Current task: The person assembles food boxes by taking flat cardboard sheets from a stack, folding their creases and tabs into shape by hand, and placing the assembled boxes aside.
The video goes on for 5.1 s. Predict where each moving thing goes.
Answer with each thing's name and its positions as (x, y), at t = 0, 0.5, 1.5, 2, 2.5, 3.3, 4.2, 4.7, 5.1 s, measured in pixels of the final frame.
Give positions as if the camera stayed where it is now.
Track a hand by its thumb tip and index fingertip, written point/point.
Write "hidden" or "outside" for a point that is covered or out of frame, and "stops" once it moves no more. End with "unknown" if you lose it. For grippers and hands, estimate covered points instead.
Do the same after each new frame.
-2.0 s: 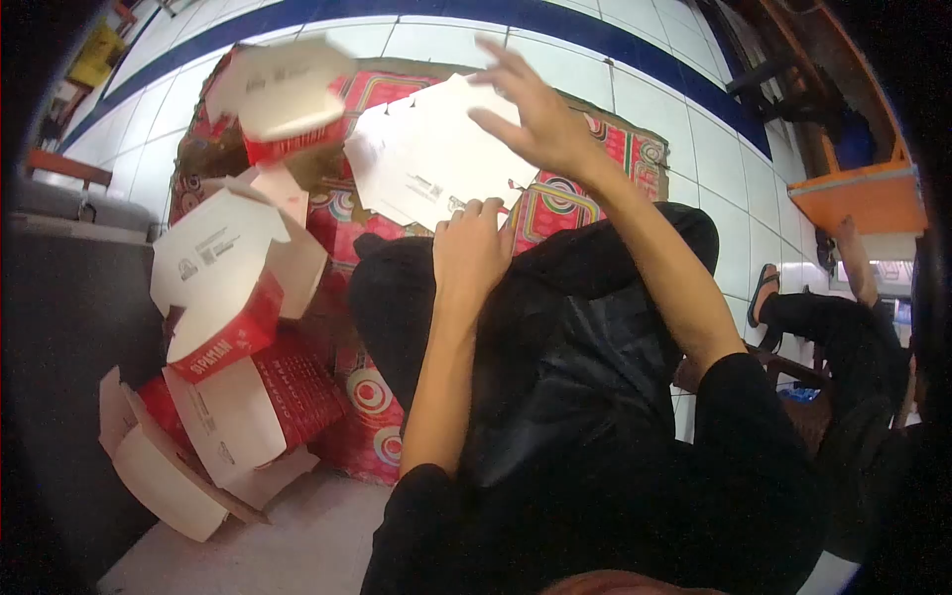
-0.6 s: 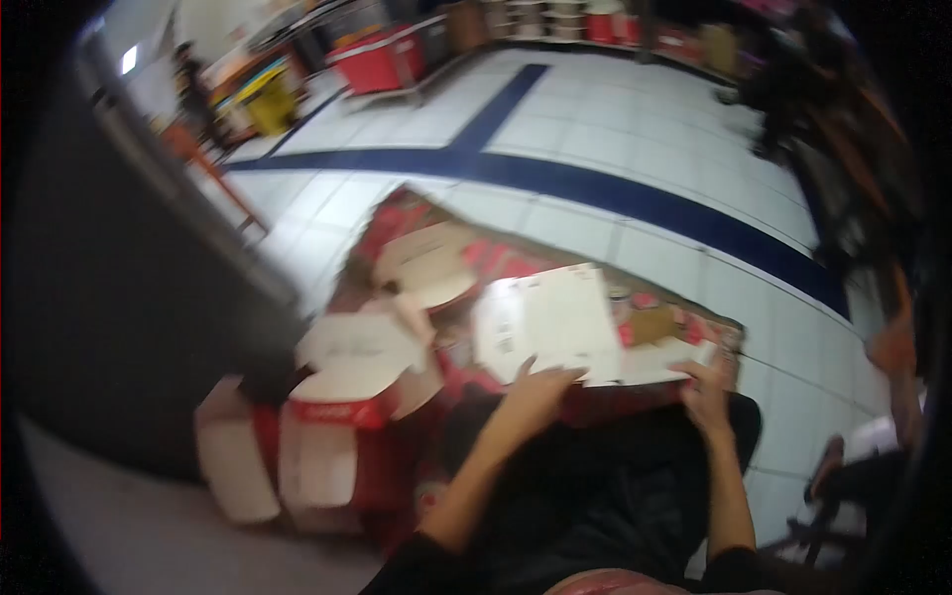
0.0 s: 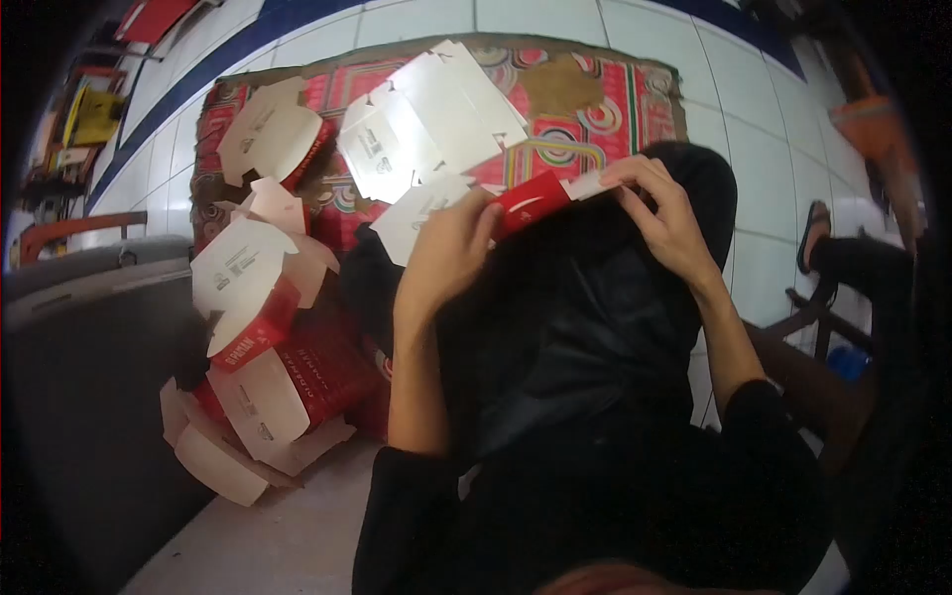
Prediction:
red and white cardboard food box: (498, 208) (527, 195) (442, 106) (424, 209) (439, 178) (455, 108) (514, 258) (452, 221) (462, 225)
left hand: (497, 210)/(494, 217) (529, 209)/(539, 197) (572, 203)/(545, 208) (574, 222)/(548, 184) (570, 199)/(558, 178) (573, 214)/(573, 187) (547, 206)/(521, 167) (559, 202)/(527, 158) (560, 199)/(521, 162)
right hand: (624, 185)/(612, 179) (593, 200)/(606, 194) (546, 233)/(561, 165) (553, 221)/(555, 194) (579, 222)/(577, 202) (591, 262)/(607, 162) (597, 192)/(609, 160) (595, 204)/(584, 183) (601, 195)/(593, 177)

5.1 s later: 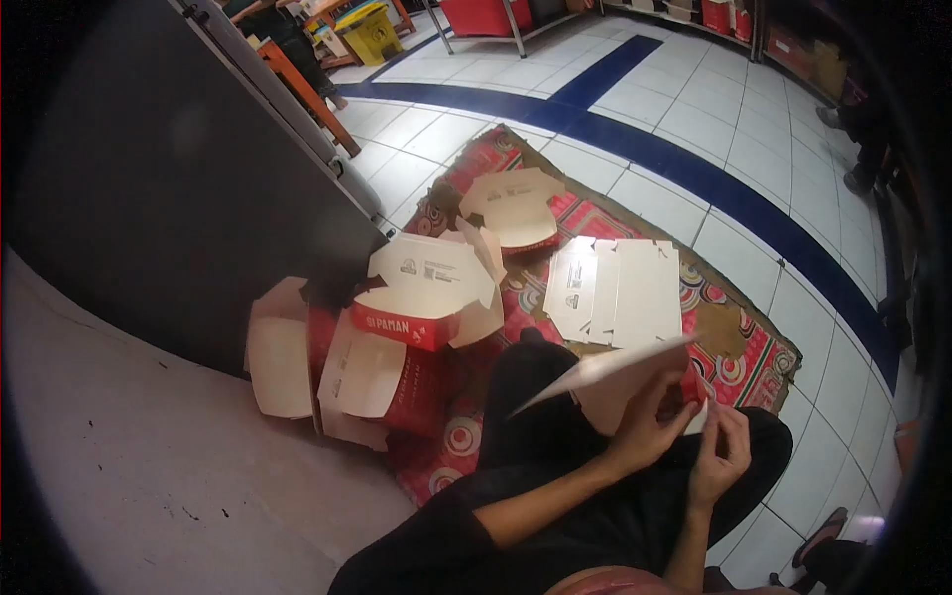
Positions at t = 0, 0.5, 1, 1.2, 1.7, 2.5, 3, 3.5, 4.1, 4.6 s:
red and white cardboard food box: (625, 384) (638, 373) (691, 397) (674, 393) (660, 392) (674, 373) (573, 190) (513, 197) stops
red and white cardboard box sheet: (614, 292) (614, 292) (614, 292) (614, 292) (614, 292) (614, 292) (614, 292) (614, 292) (619, 292) (651, 365)
left hand: (693, 406)/(686, 370) (689, 410)/(689, 378) (684, 424)/(697, 407) (680, 414)/(680, 400) (658, 414)/(658, 403) (674, 404)/(682, 379) (627, 389)/(631, 367) (626, 390)/(629, 377) (627, 387)/(628, 374) (662, 385)/(672, 375)
right hand: (712, 418)/(715, 405) (702, 425)/(705, 407) (733, 408)/(737, 384) (712, 409)/(715, 384) (678, 421)/(689, 398) (666, 429)/(694, 392) (623, 286)/(643, 239) (666, 356)/(672, 329) (669, 338)/(673, 336) (722, 399)/(722, 388)

